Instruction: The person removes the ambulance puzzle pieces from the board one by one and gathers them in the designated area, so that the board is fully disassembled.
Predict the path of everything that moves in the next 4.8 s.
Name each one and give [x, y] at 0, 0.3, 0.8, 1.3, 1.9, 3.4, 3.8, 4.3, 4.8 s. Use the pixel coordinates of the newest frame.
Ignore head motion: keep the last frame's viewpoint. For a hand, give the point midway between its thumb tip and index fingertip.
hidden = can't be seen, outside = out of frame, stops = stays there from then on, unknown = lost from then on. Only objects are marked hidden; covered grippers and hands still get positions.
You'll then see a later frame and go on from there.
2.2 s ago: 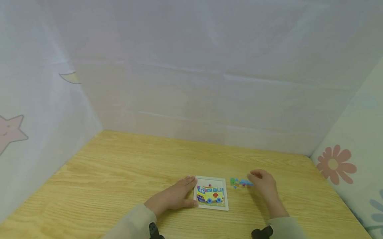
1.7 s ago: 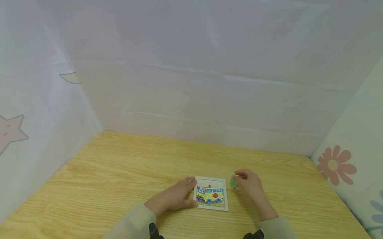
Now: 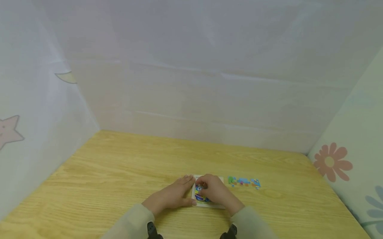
right hand: [192, 189] [193, 190] [193, 190] [193, 190] [193, 190] [194, 190] [194, 189] [193, 186] [194, 180]

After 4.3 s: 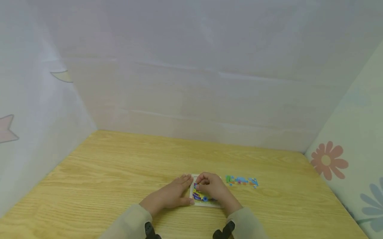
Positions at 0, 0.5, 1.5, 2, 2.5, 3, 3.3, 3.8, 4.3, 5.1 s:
puzzle piece with ambulance windshield eyes: [197, 186] [199, 182] [203, 176] [208, 174] [216, 176] [225, 182] [228, 186] [230, 190] stops
right hand: [191, 185] [193, 179] [198, 172] [204, 170] [212, 172] [222, 177] [226, 181] [227, 186] [226, 189] [226, 190]

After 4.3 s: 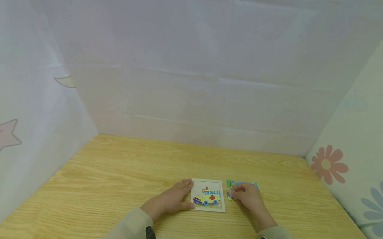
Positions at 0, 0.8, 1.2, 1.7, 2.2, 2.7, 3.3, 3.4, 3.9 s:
right hand: [226, 193] [227, 194] [228, 195] [229, 189] [225, 178] [213, 179] [203, 187] [202, 188] [202, 191]

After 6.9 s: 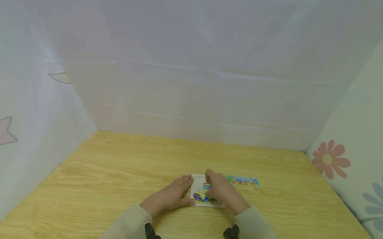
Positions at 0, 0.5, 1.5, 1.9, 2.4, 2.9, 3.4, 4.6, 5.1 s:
puzzle piece with red ambulance siren: [207, 187] [207, 186] [209, 186] [212, 184] [217, 183] [226, 185] [234, 187] [245, 193] [244, 193]
right hand: [202, 188] [202, 188] [206, 181] [209, 180] [215, 178] [223, 180] [232, 183] [243, 189] [242, 189]

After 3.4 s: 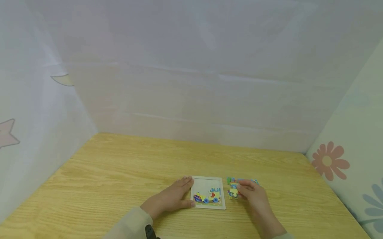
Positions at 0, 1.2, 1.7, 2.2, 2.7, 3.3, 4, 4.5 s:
puzzle piece with red ambulance siren: [234, 189] [245, 195] [244, 194] [243, 194] [243, 193] [243, 195] [243, 195] hidden
right hand: [232, 185] [243, 191] [242, 191] [242, 191] [242, 190] [241, 183] [227, 182] [217, 185]

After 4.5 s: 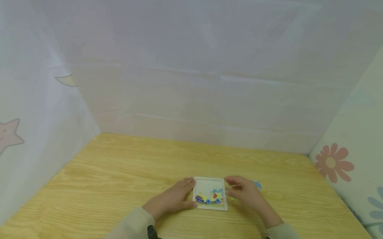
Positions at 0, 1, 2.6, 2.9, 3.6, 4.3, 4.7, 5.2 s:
right hand: [219, 186] [210, 193] [210, 195] [210, 194] [210, 194] [211, 192] [211, 191] [216, 187]

